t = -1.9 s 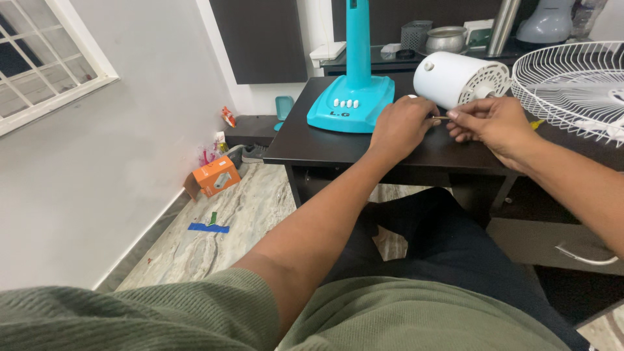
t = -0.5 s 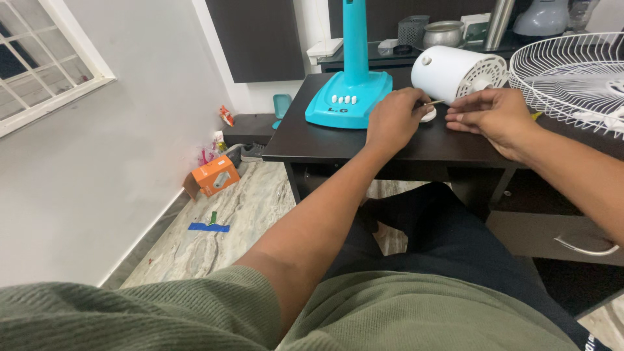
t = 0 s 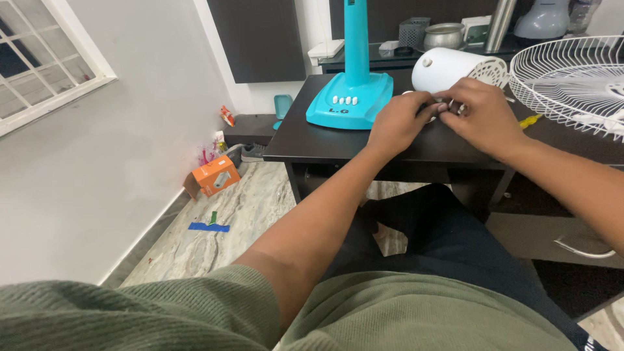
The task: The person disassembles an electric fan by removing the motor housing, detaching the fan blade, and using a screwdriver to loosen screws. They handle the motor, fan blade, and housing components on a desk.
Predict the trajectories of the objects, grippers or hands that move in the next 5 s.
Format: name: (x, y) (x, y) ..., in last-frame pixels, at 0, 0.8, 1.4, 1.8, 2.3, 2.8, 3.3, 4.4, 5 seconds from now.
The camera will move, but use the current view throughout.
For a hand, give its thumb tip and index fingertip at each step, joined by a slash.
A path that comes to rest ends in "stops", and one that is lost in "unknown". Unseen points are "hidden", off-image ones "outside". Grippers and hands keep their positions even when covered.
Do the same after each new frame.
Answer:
white plastic neck bracket: (422, 107) (422, 109) (422, 91) (421, 90) (417, 89) (419, 92) (422, 90) (396, 66) (402, 73)
metal bolt: (445, 104) (462, 93) (461, 97) (449, 84) (429, 82) (432, 84) hidden hidden hidden
left hand: (446, 106)/(435, 108) (410, 114)/(411, 85) (420, 86)/(407, 79) (424, 93)/(414, 84) (425, 94)/(416, 83) (427, 97)/(420, 81) (424, 93)/(416, 79) (376, 57)/(396, 47) (382, 64)/(402, 55)
right hand: (443, 115)/(438, 96) (459, 100)/(464, 91) (462, 95)/(469, 90) (456, 90)/(457, 80) (438, 90)/(438, 82) (433, 90)/(437, 80) (452, 86)/(455, 79) (460, 119)/(456, 108) (468, 111)/(462, 99)

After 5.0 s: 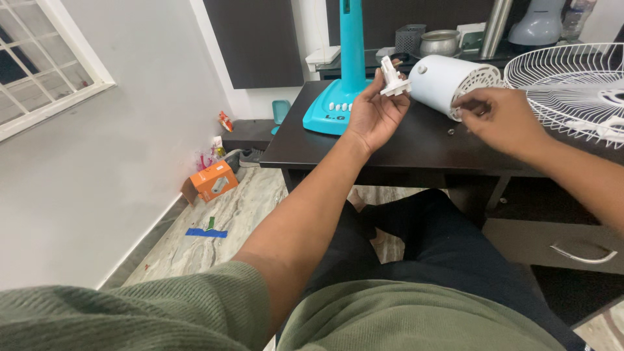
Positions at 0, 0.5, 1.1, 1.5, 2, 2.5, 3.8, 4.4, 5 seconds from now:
white plastic neck bracket: (394, 79) (393, 82) (421, 105) (424, 107) (417, 103) (422, 99) (425, 108) (425, 109) (420, 102)
left hand: (378, 70)/(397, 62) (379, 72)/(398, 62) (408, 90)/(419, 90) (414, 94)/(427, 87) (405, 90)/(417, 89) (405, 94)/(412, 88) (417, 98)/(419, 95) (417, 98)/(419, 96) (417, 90)/(414, 89)
right hand: (461, 116)/(455, 105) (457, 134)/(447, 123) (455, 128)/(450, 116) (461, 112)/(461, 97) (446, 130)/(443, 119) (448, 130)/(445, 124) (424, 102)/(425, 95) (421, 102)/(424, 95) (429, 97)/(433, 89)

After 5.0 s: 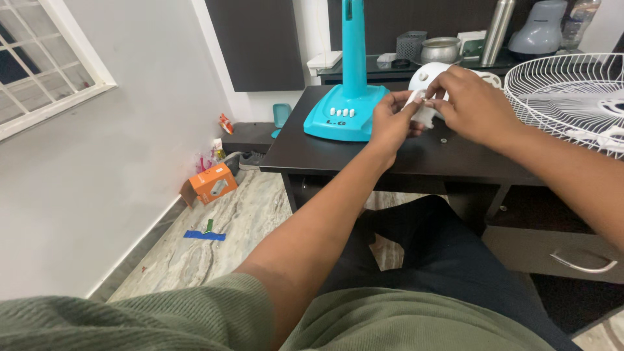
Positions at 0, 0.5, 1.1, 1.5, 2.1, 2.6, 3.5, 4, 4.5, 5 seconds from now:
white fan motor with metal shaft: (446, 81) (446, 81) (446, 81) (446, 81) (467, 105) (462, 101) (448, 104) (448, 105) (453, 103) (454, 99)
white plastic neck bracket: (422, 110) (419, 112) (417, 111) (456, 99) (536, 84) (573, 85) (566, 113) (569, 112) (568, 110) (557, 99)
left hand: (420, 98)/(416, 97) (418, 101)/(412, 100) (413, 102)/(406, 100) (449, 90)/(447, 85) (435, 136)/(478, 72) (442, 129)/(465, 72) (417, 106)/(411, 86) (423, 104)/(409, 85) (435, 108)/(430, 83) (425, 115)/(445, 78)
right hand: (431, 105)/(435, 97) (490, 83)/(493, 76) (543, 119)/(552, 115) (465, 111)/(474, 89) (540, 91)/(559, 78) (581, 94)/(597, 79) (578, 118)/(587, 97) (582, 117)/(587, 96) (580, 112)/(588, 93) (571, 102)/(581, 82)

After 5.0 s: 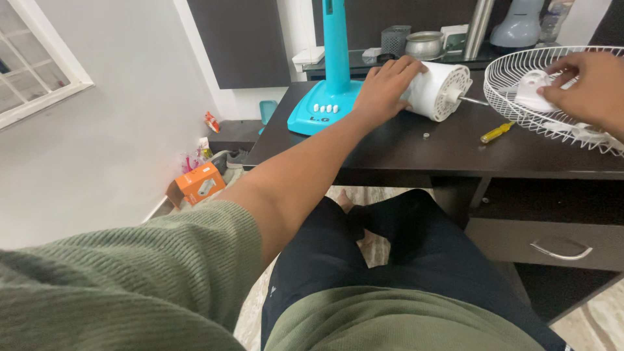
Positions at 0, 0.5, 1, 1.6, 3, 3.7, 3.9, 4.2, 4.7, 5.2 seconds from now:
white plastic neck bracket: (533, 91) (494, 75) (422, 97) (398, 95) (405, 99) (401, 101) (403, 102) (405, 104) (403, 102) (398, 102)
left hand: (407, 108)/(425, 71) (399, 103)/(421, 70) (425, 102)/(420, 90) (404, 94)/(392, 88) (398, 100)/(395, 89) (403, 107)/(398, 87) (405, 109)/(400, 89) (405, 109)/(402, 88) (398, 97)/(394, 89) (387, 88)/(392, 86)
right hand: (546, 94)/(555, 74) (508, 75)/(519, 60) (442, 95)/(439, 79) (430, 135)/(426, 125) (528, 89)/(531, 83) (418, 102)/(415, 96) (415, 100)/(414, 94) (412, 100)/(414, 93) (444, 99)/(442, 89) (429, 134)/(423, 127)

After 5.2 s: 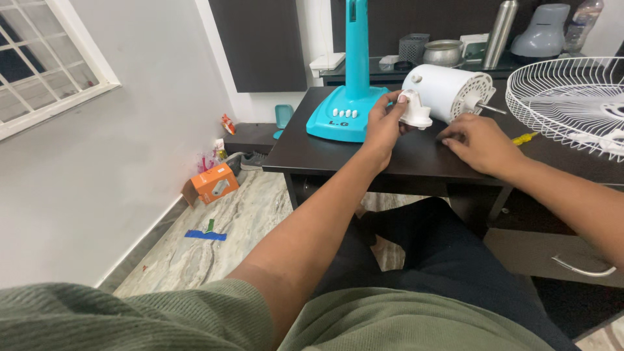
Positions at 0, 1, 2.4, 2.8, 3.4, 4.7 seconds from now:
white fan motor with metal shaft: (448, 93) (448, 93) (448, 93) (448, 93) (448, 93) (428, 87)
white plastic neck bracket: (414, 110) (426, 112) (425, 115) (418, 126) (412, 136) (412, 136)
left hand: (404, 96)/(408, 95) (425, 104)/(421, 93) (428, 116)/(425, 106) (415, 116)/(408, 104) (415, 111)/(407, 102) (351, 106)/(346, 103)
right hand: (445, 144)/(439, 136) (428, 113)/(431, 96) (430, 125)/(432, 114) (541, 94)/(547, 88) (546, 117)/(551, 116) (439, 125)/(462, 65)

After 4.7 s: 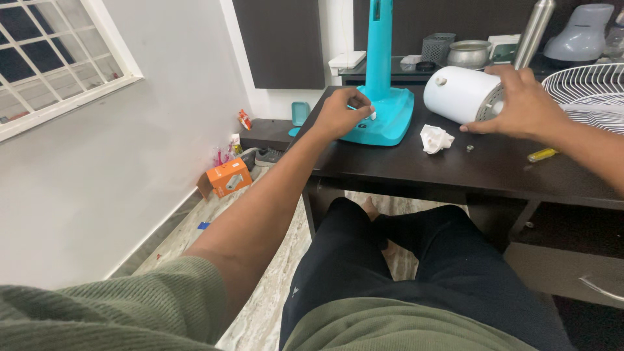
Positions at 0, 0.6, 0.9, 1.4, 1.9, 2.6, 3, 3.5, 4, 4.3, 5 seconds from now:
white fan motor with metal shaft: (464, 96) (471, 89) (495, 69) (537, 65) (498, 74) (470, 74) (460, 82) (454, 83) (480, 71) (474, 84) (473, 92)
yellow screwdriver: (543, 154) (543, 154) (543, 154) (543, 154) (543, 154) (543, 154) (543, 154) (543, 154) (543, 154) (543, 154) (545, 115)
left hand: (372, 109)/(366, 106) (369, 101)/(365, 96) (384, 102)/(380, 98) (428, 105)/(424, 100) (451, 88)/(417, 47) (456, 116)/(425, 58) (455, 116)/(415, 79) (451, 118)/(409, 80) (466, 116)/(436, 54) (468, 124)/(443, 69) (470, 126)/(438, 70)
right hand: (465, 133)/(493, 71) (474, 103)/(509, 65) (518, 60)/(533, 62) (586, 56)/(537, 70) (536, 60)/(528, 60) (524, 38)/(513, 25) (485, 82)/(491, 18) (475, 85)/(483, 21) (477, 99)/(486, 19) (482, 116)/(480, 45) (548, 108)/(553, 98)

